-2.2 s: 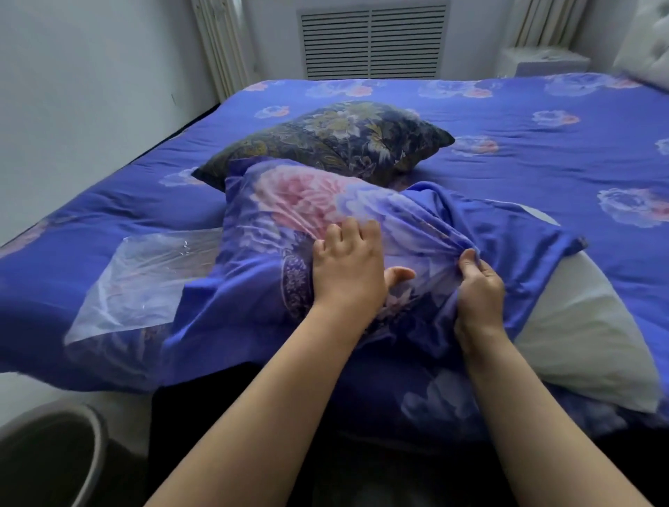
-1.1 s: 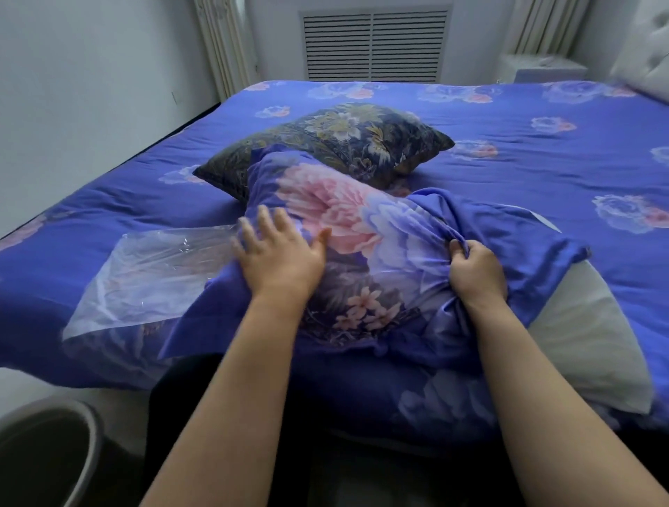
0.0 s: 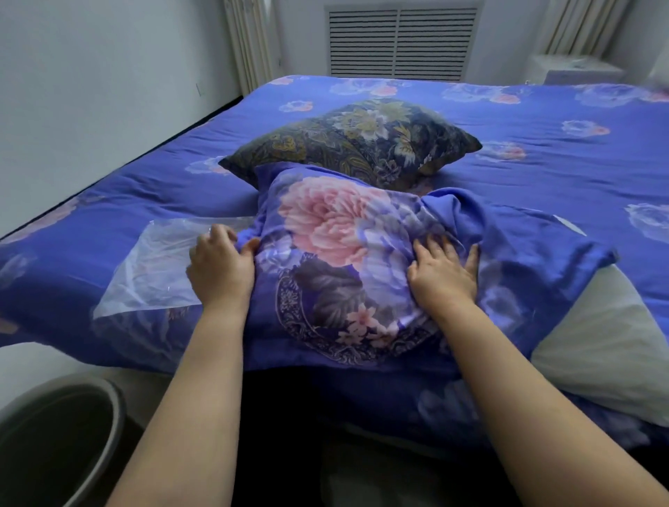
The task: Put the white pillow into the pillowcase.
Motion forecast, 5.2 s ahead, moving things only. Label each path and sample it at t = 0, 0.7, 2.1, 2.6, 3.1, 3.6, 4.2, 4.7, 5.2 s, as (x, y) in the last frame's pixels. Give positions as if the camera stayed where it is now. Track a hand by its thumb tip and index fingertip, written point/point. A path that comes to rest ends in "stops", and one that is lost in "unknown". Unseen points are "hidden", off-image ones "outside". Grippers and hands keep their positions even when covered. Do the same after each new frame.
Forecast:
white pillow: (502, 301) (515, 300) (416, 321) (416, 320) (432, 335) (426, 332) (491, 278) (492, 277) (491, 271)
purple floral pillowcase: (402, 267) (406, 272) (424, 216) (425, 212) (419, 217) (431, 221) (505, 187) (503, 221) (497, 255)
left hand: (252, 238)/(229, 239) (361, 245)/(345, 239) (437, 214)/(423, 190) (415, 258)/(420, 261) (408, 267)/(384, 276) (345, 281)/(337, 285) (471, 212)/(451, 234) (381, 241)/(394, 254) (332, 272)/(353, 298)
right hand: (418, 261)/(418, 236) (482, 233)/(494, 240) (458, 235)/(465, 220) (484, 290)/(467, 236) (504, 274)/(496, 285) (490, 284)/(504, 302) (545, 220)/(554, 250) (600, 340)/(598, 303) (623, 401)/(618, 365)

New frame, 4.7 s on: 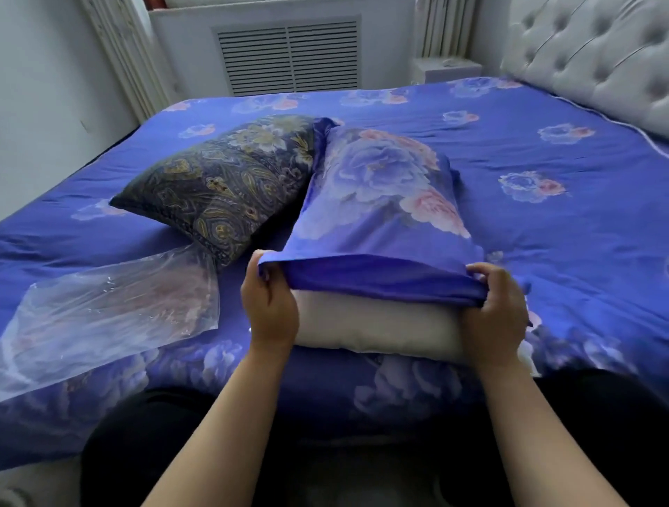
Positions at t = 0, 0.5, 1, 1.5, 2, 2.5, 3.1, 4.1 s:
white pillow: (382, 267) (383, 261) (381, 258) (382, 265) (385, 265) (392, 265) (415, 237) (298, 252)
purple floral pillowcase: (378, 214) (384, 245) (381, 247) (379, 264) (385, 265) (392, 265) (415, 237) (285, 202)
left hand: (272, 256)/(286, 266) (241, 296)/(270, 316) (269, 289)/(292, 286) (265, 335)/(248, 356) (281, 304)/(274, 291) (367, 380)/(386, 314) (356, 283)/(335, 242) (278, 296)/(252, 257)
right hand: (479, 300)/(472, 268) (500, 347)/(492, 317) (529, 331)/(547, 308) (504, 307)/(513, 316) (505, 368)/(500, 356) (421, 299)/(452, 277) (500, 232)/(505, 241) (338, 284)/(340, 279)

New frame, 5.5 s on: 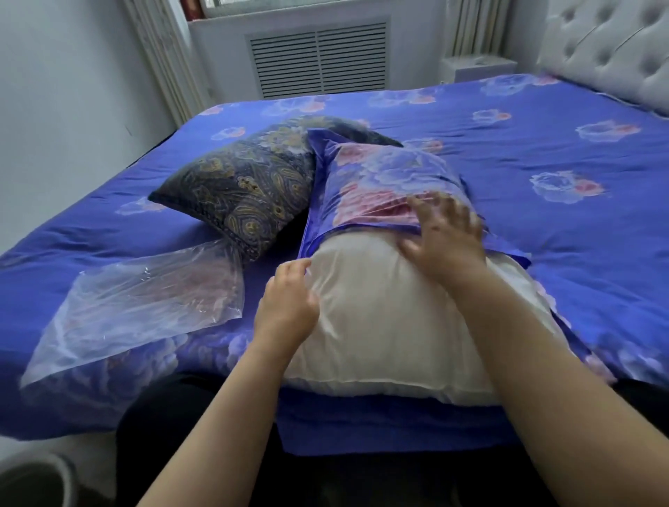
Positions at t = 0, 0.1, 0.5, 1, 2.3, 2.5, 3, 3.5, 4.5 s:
white pillow: (397, 282) (401, 283) (401, 295) (393, 300) (400, 316) (396, 313) (399, 280) stops
purple floral pillowcase: (387, 199) (391, 200) (394, 212) (374, 208) (394, 226) (394, 222) (400, 165) (393, 202) (402, 206)
left hand: (307, 286)/(306, 254) (333, 256)/(313, 228) (331, 261)/(341, 246) (334, 289)/(314, 308) (335, 301)/(337, 301) (341, 291)/(302, 268) (338, 251)/(324, 218) (314, 282)/(311, 266) (426, 343)/(420, 281)
right hand: (401, 239)/(411, 200) (397, 248)/(396, 237) (392, 272)/(395, 246) (471, 251)/(472, 235) (485, 234)/(465, 270) (444, 250)/(460, 271) (470, 207)/(506, 183) (488, 259)/(496, 260) (533, 289)/(528, 290)

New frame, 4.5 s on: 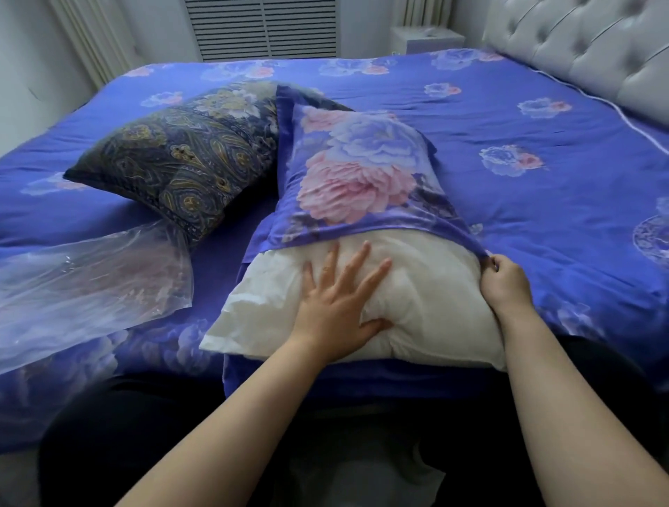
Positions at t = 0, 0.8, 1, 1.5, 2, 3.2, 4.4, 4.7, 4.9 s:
white pillow: (366, 256) (357, 260) (360, 262) (367, 258) (375, 242) (364, 213) (373, 203) (369, 202) (374, 199)
purple floral pillowcase: (361, 180) (355, 185) (355, 185) (355, 185) (358, 195) (359, 232) (365, 225) (365, 227) (360, 229)
left hand: (391, 319)/(383, 257) (295, 344)/(324, 300) (292, 331)/(306, 295) (289, 325)/(289, 269) (318, 226)/(319, 216) (299, 279)/(301, 278) (336, 235)/(336, 233) (348, 226)/(361, 186) (349, 220)/(367, 186)
right hand: (486, 259)/(482, 260) (346, 284)/(342, 258) (316, 322)/(320, 291) (322, 294)/(340, 285) (341, 270)/(357, 260) (335, 227)/(327, 202) (344, 218)/(336, 195) (347, 208)/(363, 189) (379, 212)/(383, 206)

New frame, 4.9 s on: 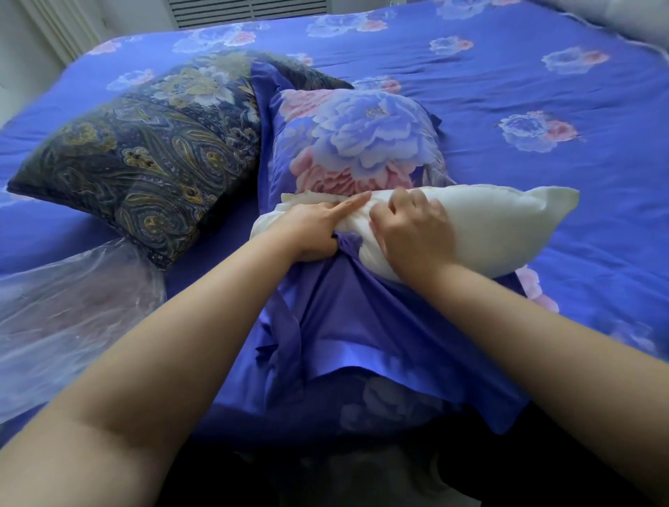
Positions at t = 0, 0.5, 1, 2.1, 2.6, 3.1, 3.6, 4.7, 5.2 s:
white pillow: (376, 204) (374, 195) (370, 185) (371, 184) (370, 187) (367, 178) (370, 177) (365, 180) (373, 220)
purple floral pillowcase: (361, 246) (362, 244) (364, 233) (375, 229) (375, 229) (372, 222) (376, 215) (372, 210) (373, 233)
left hand: (346, 232)/(367, 187) (336, 234)/(352, 188) (344, 204)/(334, 217) (349, 209)/(368, 194) (315, 230)/(318, 196) (306, 219)/(314, 225) (298, 204)/(314, 195) (315, 201)/(346, 160) (307, 236)/(295, 245)
right hand: (384, 220)/(388, 213) (385, 239)/(395, 188) (365, 232)/(387, 183) (471, 212)/(466, 148) (469, 215)/(464, 181) (448, 202)/(428, 177) (468, 202)/(449, 185) (456, 174)/(443, 130) (432, 203)/(445, 218)

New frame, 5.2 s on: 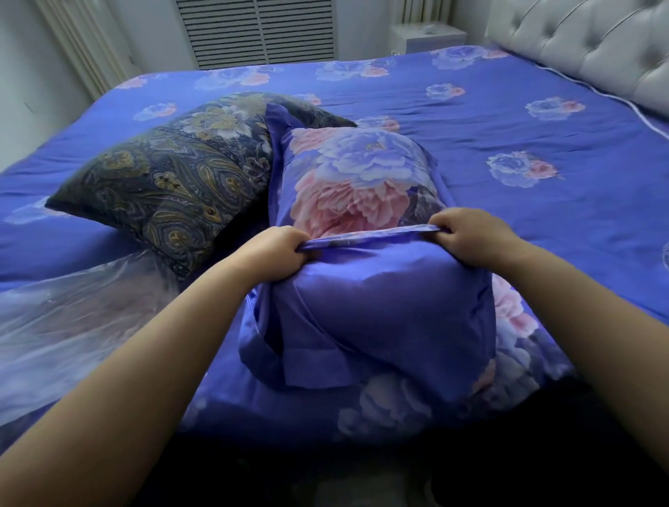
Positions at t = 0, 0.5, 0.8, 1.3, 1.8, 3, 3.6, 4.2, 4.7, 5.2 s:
white pillow: (371, 240) (369, 249) (363, 228) (354, 253) (348, 257) (352, 260) (349, 256) (354, 258) (345, 252) (349, 262)
purple floral pillowcase: (371, 251) (369, 260) (363, 239) (354, 253) (348, 257) (352, 266) (350, 267) (354, 269) (345, 257) (349, 274)
left hand: (313, 253)/(303, 260) (312, 265)/(300, 280) (281, 211)/(270, 237) (258, 281)/(254, 286) (286, 372)/(269, 356) (305, 304)/(313, 311) (331, 288)/(328, 292) (301, 298)/(286, 329) (272, 260)/(268, 269) (408, 327)/(404, 303)
right hand: (422, 227)/(433, 240) (420, 243)/(449, 244) (438, 203)/(453, 225) (474, 269)/(476, 273) (377, 382)/(399, 349) (393, 315)/(401, 296) (391, 321)/(391, 325) (372, 312)/(378, 312) (406, 347)/(442, 321) (428, 354)/(431, 357)

